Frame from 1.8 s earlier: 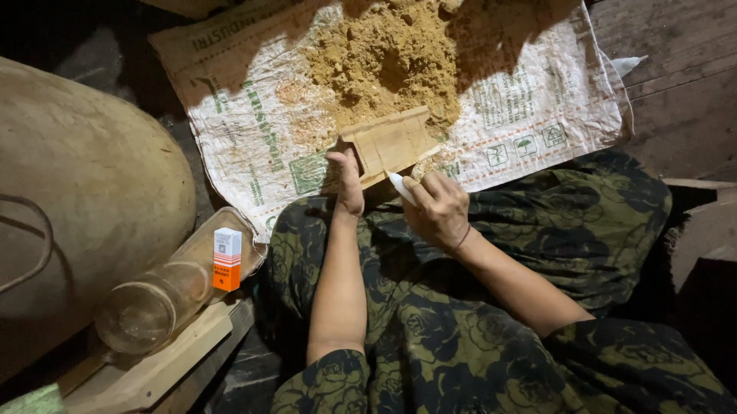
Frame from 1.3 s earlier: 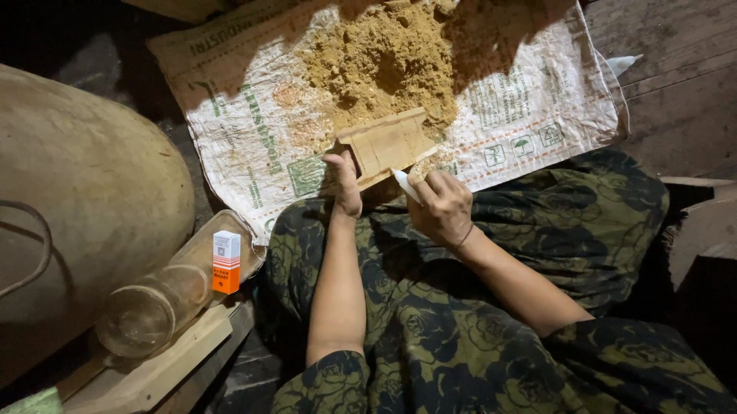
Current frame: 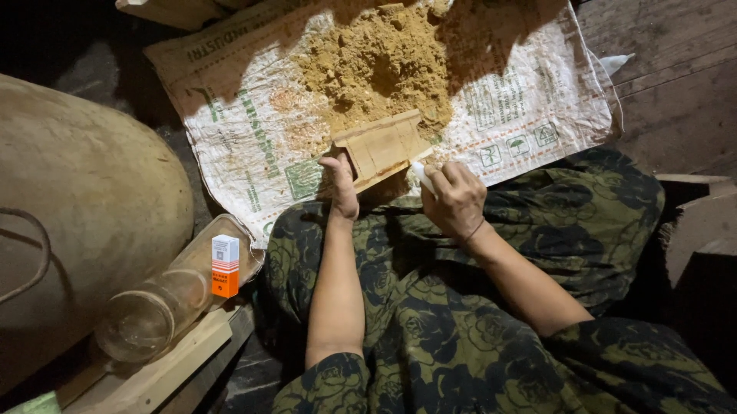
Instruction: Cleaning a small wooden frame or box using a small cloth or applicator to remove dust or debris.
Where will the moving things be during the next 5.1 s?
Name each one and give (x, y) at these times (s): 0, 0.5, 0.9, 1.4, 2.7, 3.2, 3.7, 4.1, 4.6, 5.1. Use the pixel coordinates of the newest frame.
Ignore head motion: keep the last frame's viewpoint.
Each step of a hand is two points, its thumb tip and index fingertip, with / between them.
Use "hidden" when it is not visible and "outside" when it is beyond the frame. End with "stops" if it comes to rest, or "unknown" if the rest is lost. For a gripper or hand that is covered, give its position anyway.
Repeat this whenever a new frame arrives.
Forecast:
small wooden box: (382, 148) (381, 149) (381, 150) (381, 149) (385, 146) (382, 120) (386, 117) (361, 129) (362, 137) (367, 143)
small white glue bottle: (424, 176) (430, 173) (436, 169) (444, 165) (499, 108) (496, 104) (493, 97) stops
left hand: (324, 166)/(335, 143) (324, 164)/(332, 143) (324, 165)/(332, 144) (331, 162)/(334, 143) (366, 163)/(363, 154) (371, 161)/(366, 152) (328, 154)/(348, 144) (337, 143)/(341, 142) (336, 142)/(344, 149) (340, 142)/(344, 160)
right hand: (427, 174)/(427, 174) (433, 173)/(432, 169) (437, 170)/(438, 166) (443, 170)/(445, 162) (488, 108)/(504, 99) (483, 96)/(486, 80) (414, 145)/(420, 131) (430, 124)/(427, 106) (415, 108)/(422, 106) (417, 152)/(417, 147)

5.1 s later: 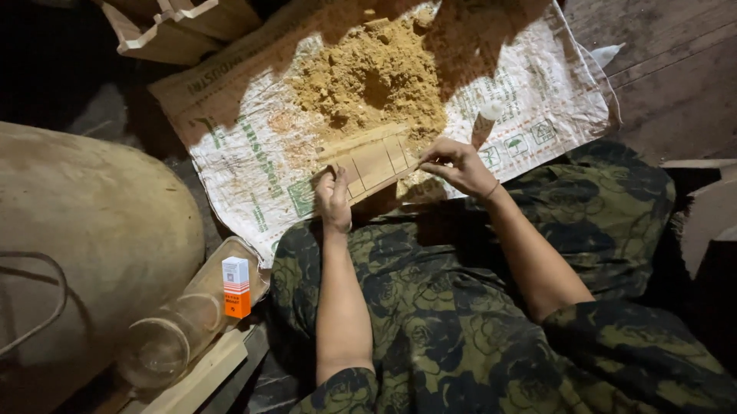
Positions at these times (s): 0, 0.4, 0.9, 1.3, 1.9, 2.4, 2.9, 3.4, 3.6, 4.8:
small wooden box: (368, 164) (369, 166) (370, 169) (370, 165) (364, 165) (371, 166) (371, 168) (374, 165) (376, 167) (375, 151)
left hand: (341, 167)/(348, 183) (340, 172)/(348, 182) (344, 177)/(351, 189) (342, 180)/(352, 185) (338, 173)/(346, 168) (341, 174)/(346, 169) (342, 171)/(350, 183) (360, 178)/(347, 156) (394, 216)/(352, 160) (378, 191)/(343, 149)
right hand: (419, 168)/(419, 163) (412, 176)/(413, 164) (412, 171)/(415, 165) (413, 141)/(421, 119) (419, 156)/(414, 145) (406, 179)/(411, 161) (404, 180)/(413, 161) (405, 183)/(418, 163) (402, 165)/(419, 154) (428, 131)/(432, 127)

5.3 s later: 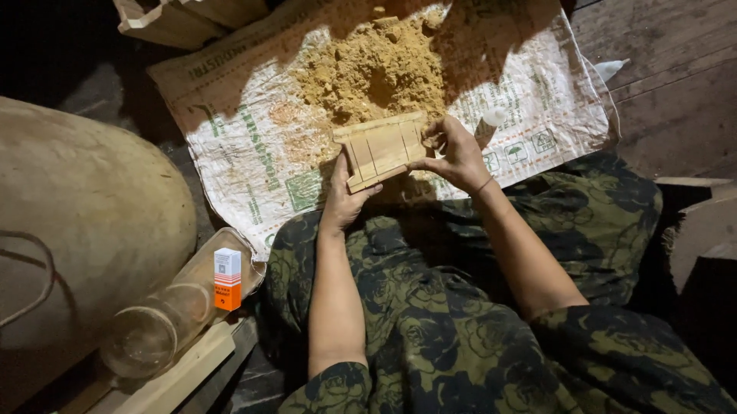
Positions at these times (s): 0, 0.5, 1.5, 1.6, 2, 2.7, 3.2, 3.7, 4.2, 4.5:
right hand: (407, 164)/(425, 136) (406, 168)/(425, 125) (401, 161)/(423, 126) (401, 150)/(423, 125) (441, 121)/(441, 112) (402, 173)/(402, 169) (395, 161)/(406, 154) (386, 167)/(401, 154) (434, 101)/(437, 101) (432, 115)/(435, 110)

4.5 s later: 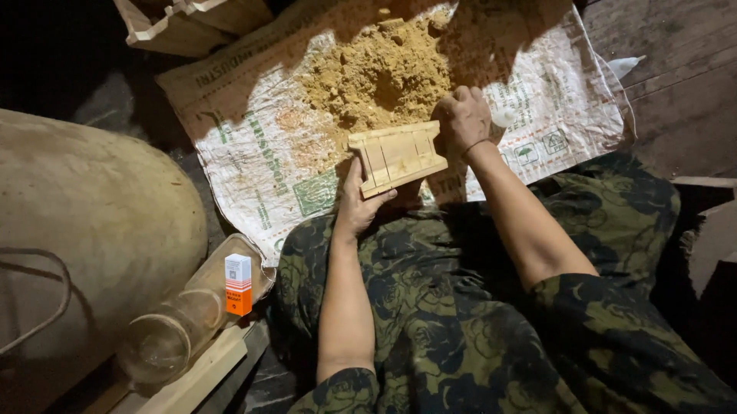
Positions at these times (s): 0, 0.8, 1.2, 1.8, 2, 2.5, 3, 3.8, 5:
left hand: (396, 195)/(371, 149) (389, 192)/(373, 158) (385, 198)/(370, 155) (387, 197)/(370, 150) (394, 192)/(369, 147) (402, 191)/(370, 151) (379, 204)/(371, 155) (377, 198)/(364, 151) (395, 190)/(369, 144)
right hand: (440, 116)/(443, 111) (391, 185)/(400, 169) (386, 182)/(398, 167) (398, 141)/(404, 139) (446, 105)/(446, 103) (448, 117)/(451, 119) (382, 181)/(392, 177) (383, 168)/(390, 165) (411, 161)/(437, 128)

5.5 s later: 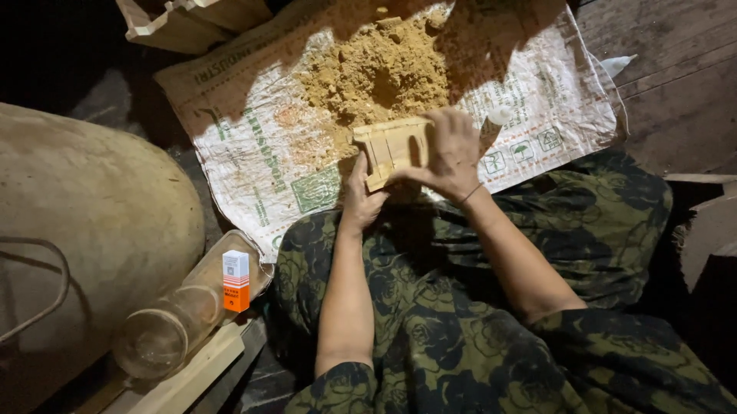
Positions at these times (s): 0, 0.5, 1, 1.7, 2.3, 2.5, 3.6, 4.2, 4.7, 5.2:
small wooden box: (397, 151) (401, 150) (392, 154) (387, 149) (388, 151) (388, 152) (381, 144) (380, 141) (382, 139) (386, 141)
small white glue bottle: (499, 116) (499, 116) (499, 116) (499, 116) (499, 116) (499, 116) (499, 120) (487, 130) (389, 195) (384, 201)
left hand: (393, 191)/(373, 148) (380, 201)/(372, 149) (385, 192)/(364, 149) (384, 188)/(352, 146) (386, 188)/(355, 145) (386, 188)/(355, 144) (386, 183)/(348, 142) (389, 179)/(353, 143) (390, 183)/(354, 148) (396, 181)/(362, 145)
right hand: (387, 167)/(424, 113) (373, 170)/(391, 130) (394, 128)/(404, 112) (443, 132)/(448, 132) (434, 150)/(433, 142) (427, 156)/(431, 142) (489, 122)/(500, 120) (467, 126)/(476, 128) (399, 196)/(394, 182) (397, 197)/(391, 191)

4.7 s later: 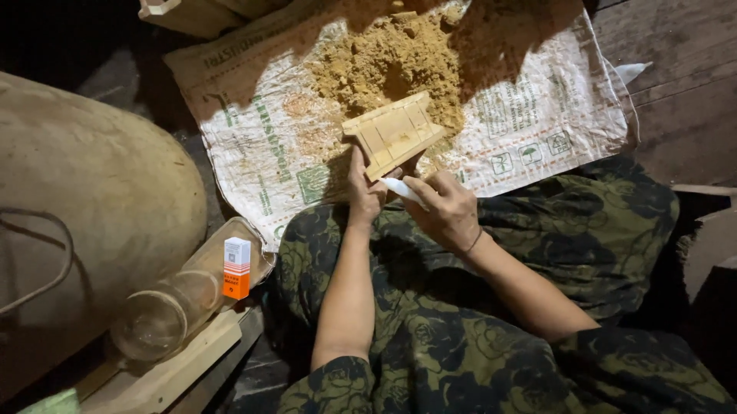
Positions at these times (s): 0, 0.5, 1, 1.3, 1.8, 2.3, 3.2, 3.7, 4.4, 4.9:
small white glue bottle: (402, 190) (398, 195) (397, 195) (396, 196) (397, 196) (398, 193) (409, 187) (415, 183) (425, 178) (431, 175)
left hand: (399, 179)/(365, 142) (405, 177)/(373, 140) (412, 176)/(379, 138) (411, 178)/(380, 138) (410, 175)/(378, 137) (406, 179)/(373, 140) (394, 177)/(367, 143) (393, 178)/(370, 146) (402, 176)/(376, 143) (404, 175)/(376, 140)
right hand: (410, 192)/(406, 178) (407, 193)/(402, 186) (407, 193)/(401, 188) (409, 192)/(400, 189) (408, 195)/(398, 188) (408, 195)/(402, 186) (409, 187)/(413, 180) (415, 184)/(420, 176) (426, 179)/(428, 170) (432, 174)/(435, 170)

